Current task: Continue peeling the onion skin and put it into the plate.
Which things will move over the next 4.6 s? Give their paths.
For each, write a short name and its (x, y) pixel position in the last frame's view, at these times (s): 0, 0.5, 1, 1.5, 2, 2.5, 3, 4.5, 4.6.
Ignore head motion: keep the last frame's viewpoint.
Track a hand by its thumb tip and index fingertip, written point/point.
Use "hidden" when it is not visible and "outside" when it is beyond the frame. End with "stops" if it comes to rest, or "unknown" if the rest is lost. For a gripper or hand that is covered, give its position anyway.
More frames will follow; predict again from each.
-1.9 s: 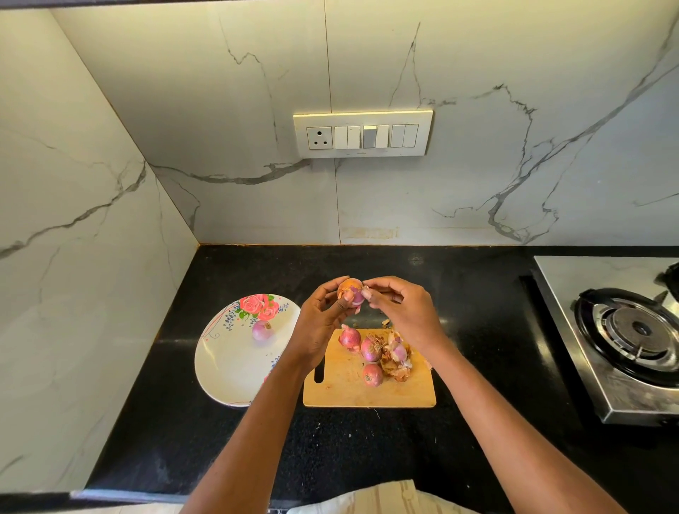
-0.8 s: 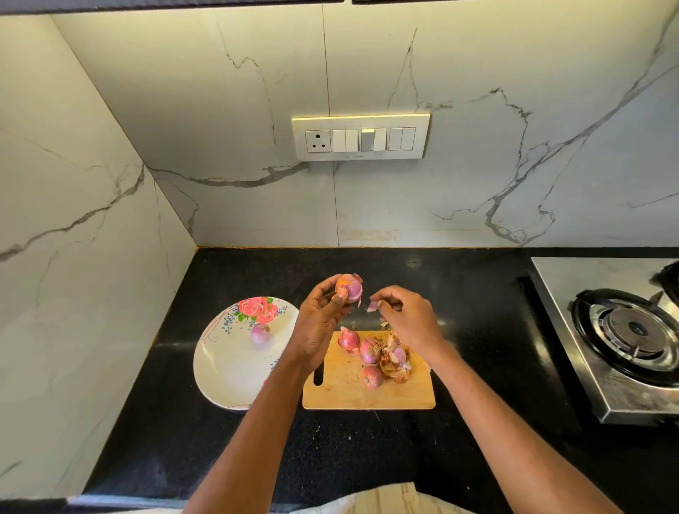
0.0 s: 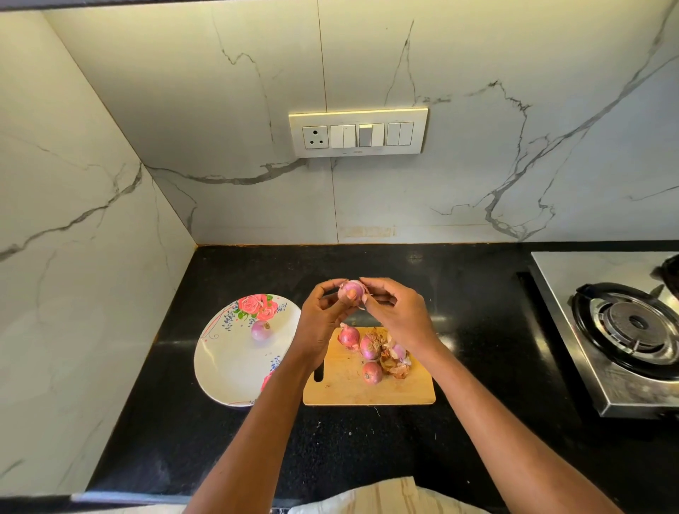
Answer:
small red onion: (353, 293) (355, 297) (353, 298) (348, 299) (355, 312) (356, 310) (363, 303) (358, 311) (354, 307)
left hand: (356, 292)/(347, 282) (359, 295)/(349, 286) (349, 298)/(350, 290) (354, 296)/(347, 290) (351, 305)/(354, 300) (352, 302)/(352, 298) (358, 293)/(359, 294) (353, 303)/(349, 303) (351, 297)/(349, 300)
right hand: (360, 297)/(360, 280) (358, 302)/(364, 287) (363, 302)/(365, 292) (363, 301)/(360, 292) (391, 299)/(386, 292) (374, 306)/(371, 297) (372, 298)/(368, 289) (383, 326)/(380, 317) (375, 313)/(374, 301)

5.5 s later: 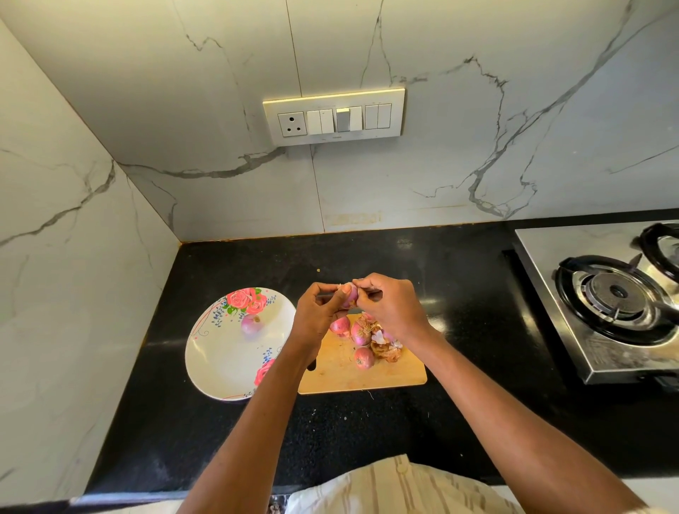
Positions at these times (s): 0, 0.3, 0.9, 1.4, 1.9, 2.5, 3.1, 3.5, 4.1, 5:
small red onion: (348, 295) (352, 297) (358, 308) (344, 301) (345, 283) (342, 284) (338, 273) (344, 275) (347, 282) (354, 297)
left hand: (351, 288)/(343, 288) (351, 292)/(346, 289) (347, 302)/(355, 302) (331, 295)/(341, 295) (347, 279)/(345, 270) (345, 281)/(342, 272) (335, 271)/(338, 263) (341, 273)/(340, 268) (333, 278)/(345, 274) (351, 296)/(357, 285)
right hand: (355, 293)/(355, 281) (361, 292)/(360, 280) (370, 287)/(364, 281) (368, 311)/(366, 313) (355, 284)/(354, 275) (350, 284)/(356, 281) (343, 276)/(343, 258) (355, 271)/(352, 258) (363, 273)/(360, 266) (378, 287)/(373, 292)

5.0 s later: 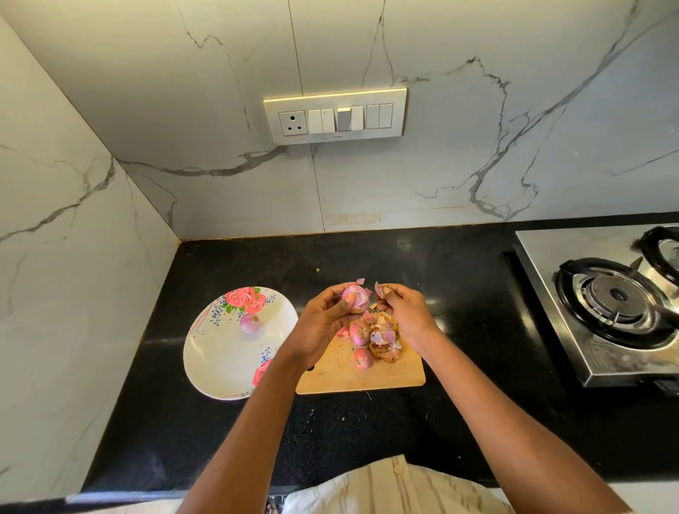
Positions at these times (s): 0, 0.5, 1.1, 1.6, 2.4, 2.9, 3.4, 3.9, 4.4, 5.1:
small red onion: (355, 298) (349, 305) (350, 298) (355, 292) (344, 290) (344, 293) (354, 282) (339, 272) (342, 270) (353, 275)
left hand: (352, 297)/(358, 286) (349, 301)/(350, 288) (352, 291)/(348, 284) (359, 286)/(355, 278) (336, 282)/(343, 286) (338, 286)/(343, 288) (352, 277)/(351, 272) (341, 270)/(335, 262) (343, 267)/(339, 259) (350, 273)/(347, 264)
right hand: (379, 288)/(374, 293) (378, 311)/(377, 305) (359, 294)/(355, 283) (369, 282)/(366, 275) (380, 326)/(373, 328) (382, 319)/(378, 309) (363, 279)/(360, 271) (351, 267)/(350, 263) (357, 265)/(354, 260) (367, 261)/(365, 255)

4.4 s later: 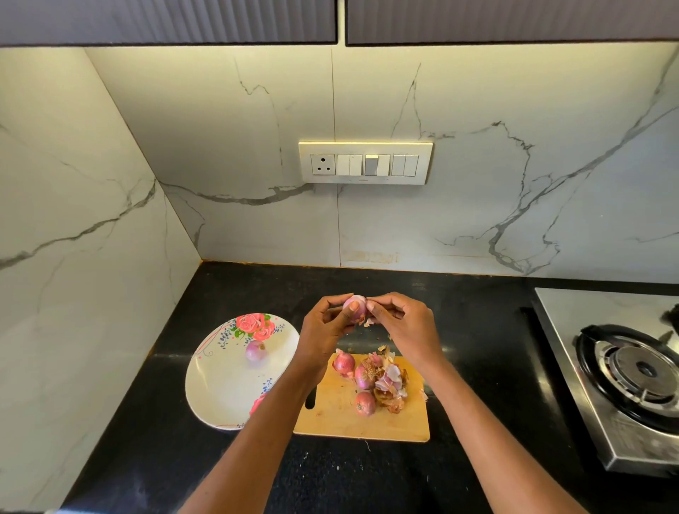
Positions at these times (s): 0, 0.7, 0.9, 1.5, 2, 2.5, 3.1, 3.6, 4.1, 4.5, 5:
small red onion: (355, 309) (366, 316) (359, 314) (358, 326) (355, 323) (359, 321) (355, 325) (354, 324) (359, 336) (352, 330) (351, 323)
left hand: (357, 307)/(354, 297) (364, 314)/(361, 303) (353, 307)/(355, 304) (353, 319)/(361, 317) (347, 316)/(354, 320) (357, 317)/(357, 310) (356, 321)/(354, 312) (360, 323)/(356, 312) (352, 332)/(356, 324) (346, 327)/(350, 316) (351, 320)/(353, 309)
right hand: (371, 306)/(368, 301) (381, 303)/(380, 297) (368, 306)/(365, 292) (383, 314)/(380, 308) (382, 367)/(377, 360) (364, 323)/(364, 307) (365, 325)/(366, 316) (366, 324)/(369, 318) (388, 321)/(392, 321) (383, 339)/(380, 327) (360, 324)/(357, 314)

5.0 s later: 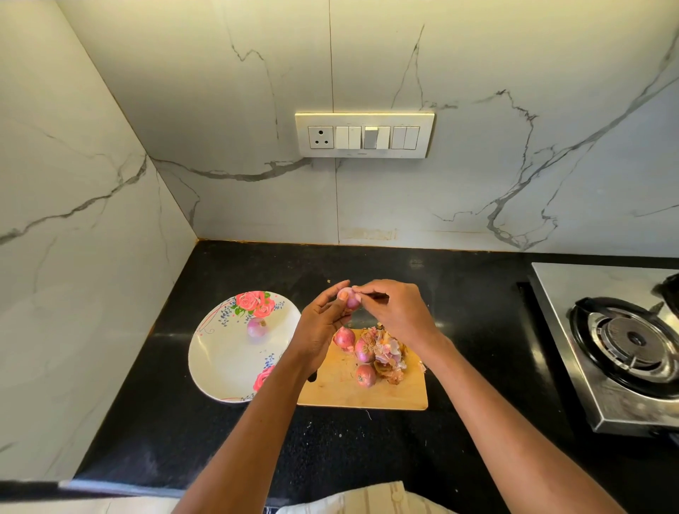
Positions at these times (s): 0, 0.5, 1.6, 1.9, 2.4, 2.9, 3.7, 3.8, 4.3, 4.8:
small red onion: (349, 298) (350, 302) (355, 304) (360, 312) (353, 307) (351, 298) (353, 301) stops
left hand: (349, 295)/(350, 284) (349, 298)/(351, 288) (352, 299)/(356, 291) (362, 307)/(363, 297) (346, 304)/(347, 301) (353, 297)/(353, 286) stops
right hand: (358, 298)/(355, 288) (362, 298)/(357, 291) (364, 291)/(366, 281) (370, 299)/(366, 295) (377, 336)/(378, 340) (358, 299)/(358, 286) (363, 301)/(364, 294) (365, 295)/(366, 291) (357, 297)/(358, 287) (366, 299)/(364, 295)

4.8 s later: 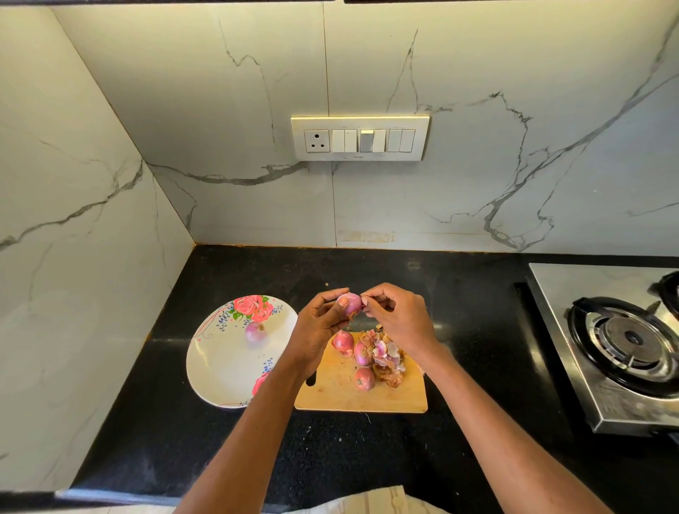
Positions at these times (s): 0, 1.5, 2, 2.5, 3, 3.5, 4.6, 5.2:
small red onion: (349, 305) (352, 288) (350, 290) (349, 295) (351, 293) (348, 291) (341, 284) (350, 285)
left hand: (348, 300)/(349, 292) (342, 285)/(347, 282) (348, 286)/(345, 277) (348, 288)/(352, 281) (356, 295)/(350, 278) (358, 301)/(345, 278) (350, 291)/(341, 270) (356, 299)/(345, 272)
right hand: (364, 300)/(362, 296) (360, 286)/(357, 275) (361, 295)/(361, 285) (362, 295)/(362, 289) (367, 289)/(364, 286) (366, 297)/(363, 289) (360, 291)/(356, 279) (365, 280)/(361, 272)

